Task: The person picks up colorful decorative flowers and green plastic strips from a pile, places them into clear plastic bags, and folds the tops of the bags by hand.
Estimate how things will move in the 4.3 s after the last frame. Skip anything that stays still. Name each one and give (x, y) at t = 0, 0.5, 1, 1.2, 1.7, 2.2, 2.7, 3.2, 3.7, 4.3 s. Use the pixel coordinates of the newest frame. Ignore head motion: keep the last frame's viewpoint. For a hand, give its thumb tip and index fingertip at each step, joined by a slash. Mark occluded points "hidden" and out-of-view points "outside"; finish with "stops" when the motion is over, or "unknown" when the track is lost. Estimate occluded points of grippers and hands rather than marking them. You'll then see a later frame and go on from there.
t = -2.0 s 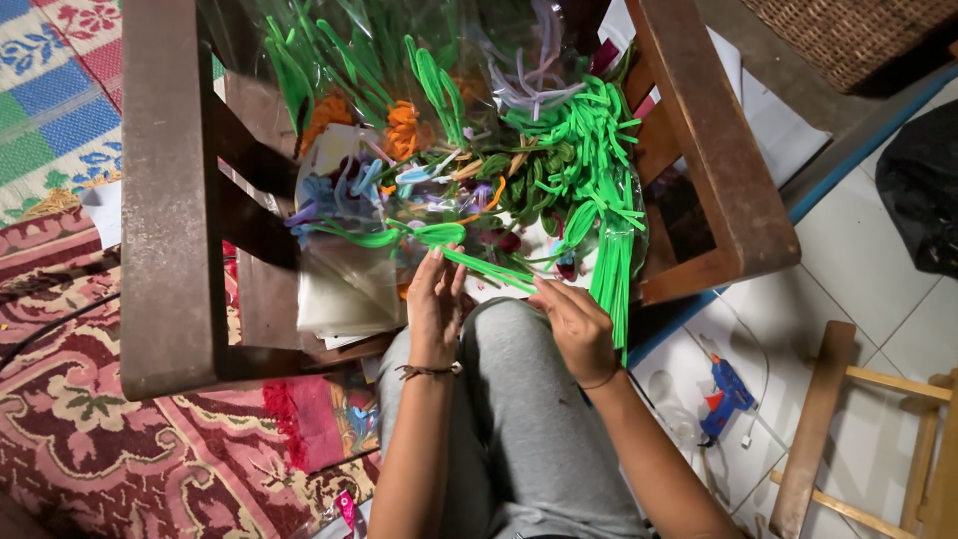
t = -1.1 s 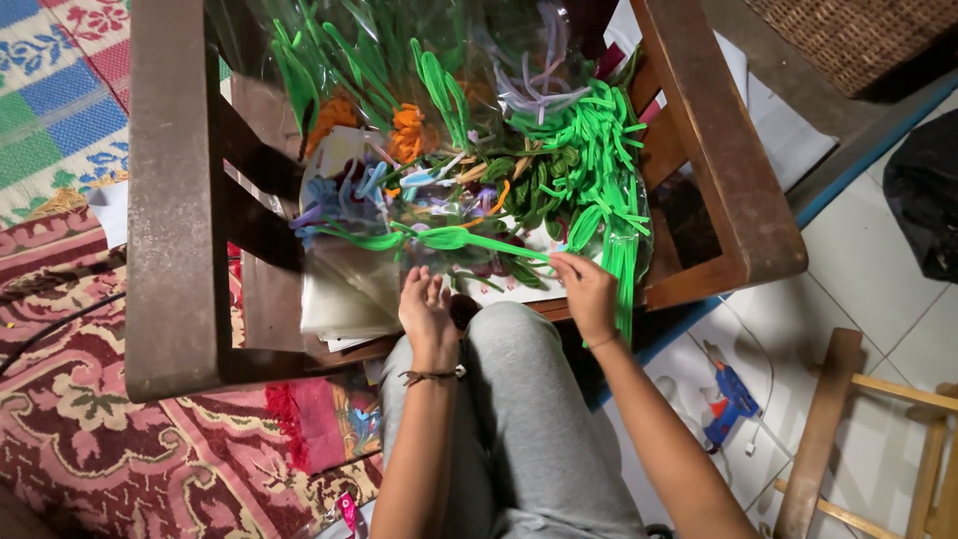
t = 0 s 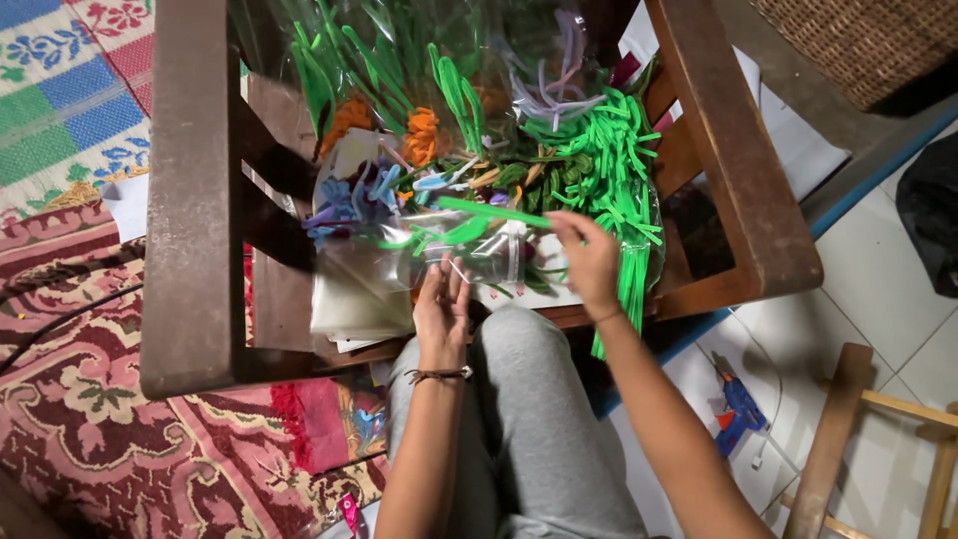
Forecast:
clear plastic bag with green pipe-cleaner leaves: (446, 246) (440, 242) (448, 246) (446, 245) (458, 236) (511, 97) (424, 70) (406, 87) stops
small bunch of straight green pipe cleaners: (494, 213) (573, 250) (482, 247) (458, 245) (469, 233) (508, 112) (437, 91) (411, 85) stops
left hand: (433, 267)/(435, 265) (433, 265)/(435, 261) (445, 263)/(448, 261) (450, 266)/(452, 264) (461, 266)/(462, 260) (451, 273)/(457, 264) (460, 281)/(468, 270) (466, 278)/(472, 267) (459, 284)/(471, 270) (453, 302)/(460, 296)
right hand: (553, 224)/(547, 215) (629, 255)/(626, 251) (532, 248)/(529, 243) (504, 248)/(505, 222) (505, 231)/(500, 195) (556, 67)/(522, 31) (475, 12)/outside (435, 44)/outside (363, 256)/(345, 252) (378, 323)/(380, 319)

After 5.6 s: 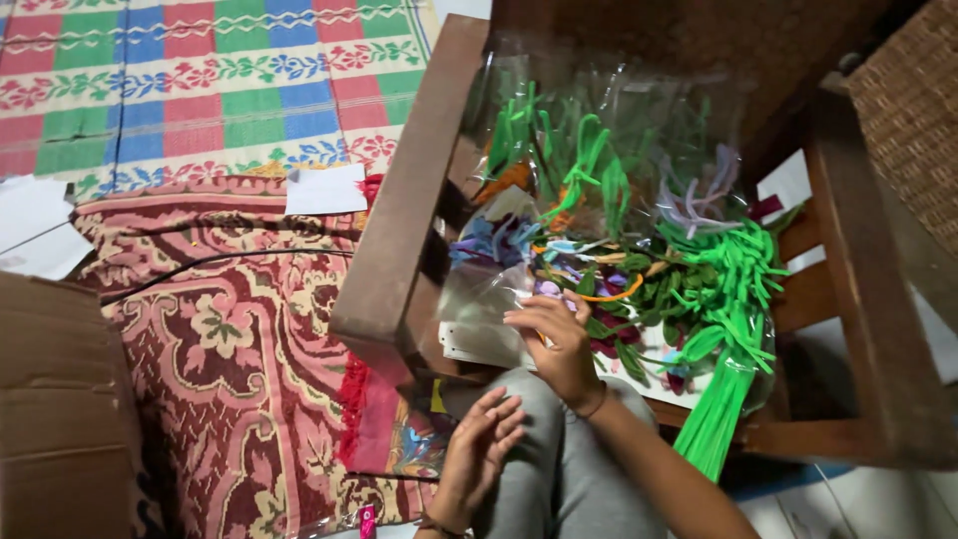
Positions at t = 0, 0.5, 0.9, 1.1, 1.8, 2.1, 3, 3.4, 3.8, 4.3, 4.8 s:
clear plastic bag: (501, 307) (535, 381) (567, 408) (589, 393) (617, 410) (616, 402) (616, 376) (635, 383) (636, 377) stops
left hand: (491, 414)/(502, 391) (466, 398)/(501, 354) (515, 390)/(509, 341) (563, 395)/(548, 341) (586, 393)/(593, 353) (574, 367)/(572, 325) (577, 365)/(577, 325) (612, 394)/(603, 333) (607, 383)/(607, 339) (604, 377)/(601, 338) (614, 357)/(608, 327)
right hand: (515, 333)/(506, 324) (555, 417)/(542, 405) (583, 459)/(570, 412) (601, 468)/(592, 420) (624, 464)/(614, 414) (633, 469)/(611, 420) (593, 451)/(631, 389) (634, 429)/(628, 394) (628, 417)/(639, 380) (629, 462)/(620, 412) (628, 466)/(618, 415)

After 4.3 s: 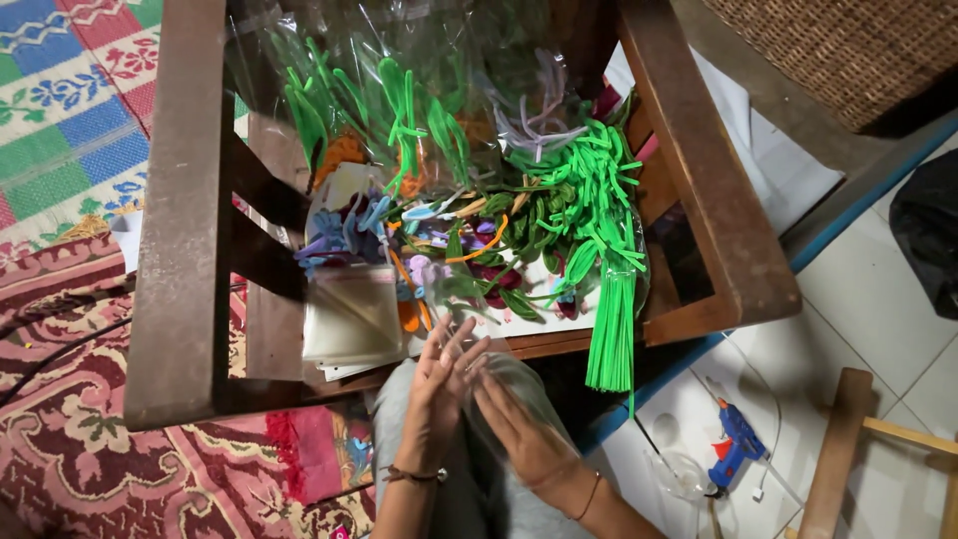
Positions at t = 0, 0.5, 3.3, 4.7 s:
clear plastic bag: (479, 352) (476, 347) (420, 274) (381, 295)
left hand: (448, 362)/(450, 317) (455, 336)/(453, 304) (391, 274)/(403, 241) (338, 299)/(362, 261)
right hand: (501, 431)/(476, 389) (504, 433)/(479, 390) (561, 328)/(501, 345) (483, 400)/(484, 364)

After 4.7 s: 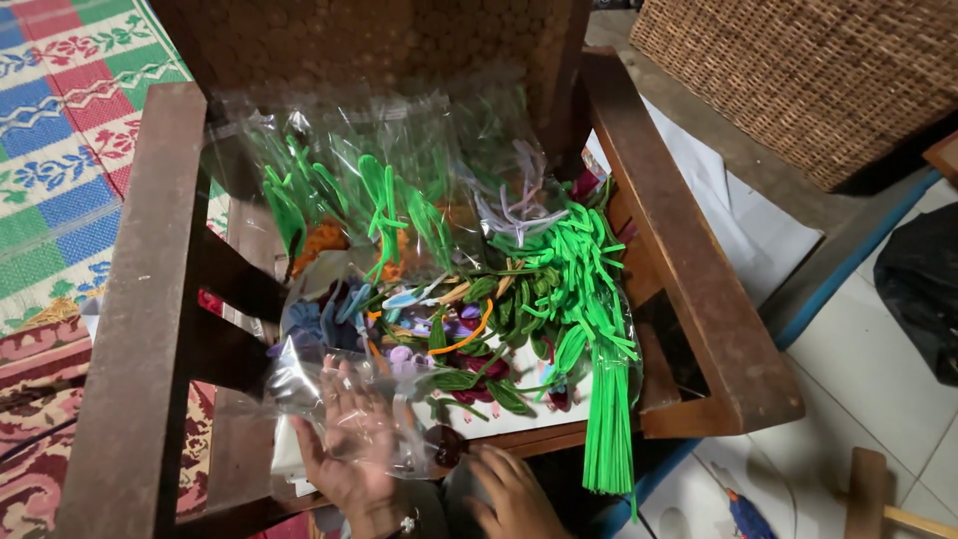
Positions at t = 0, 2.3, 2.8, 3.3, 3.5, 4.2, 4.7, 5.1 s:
clear plastic bag: (347, 407) (321, 399) (380, 372) (400, 379) (402, 381) (397, 377) (401, 371) (405, 365)
green pipe-cleaner leaf sprig: (570, 349) (577, 369) (605, 363) (508, 434) (490, 416) (500, 396) (382, 385) (385, 380)
left hand: (295, 420)/(325, 368) (351, 410)/(355, 383) (340, 374)/(374, 337) (350, 382)/(390, 351) (354, 381)/(392, 351) (356, 380)/(398, 345) (354, 382)/(385, 357) (358, 377)/(384, 359)
right hand: (469, 505)/(469, 461) (586, 342)/(578, 344) (611, 356)/(614, 334) (501, 403)/(523, 394) (488, 388)/(508, 381) (510, 376)/(524, 350) (503, 366)/(505, 327) (604, 320)/(603, 305)

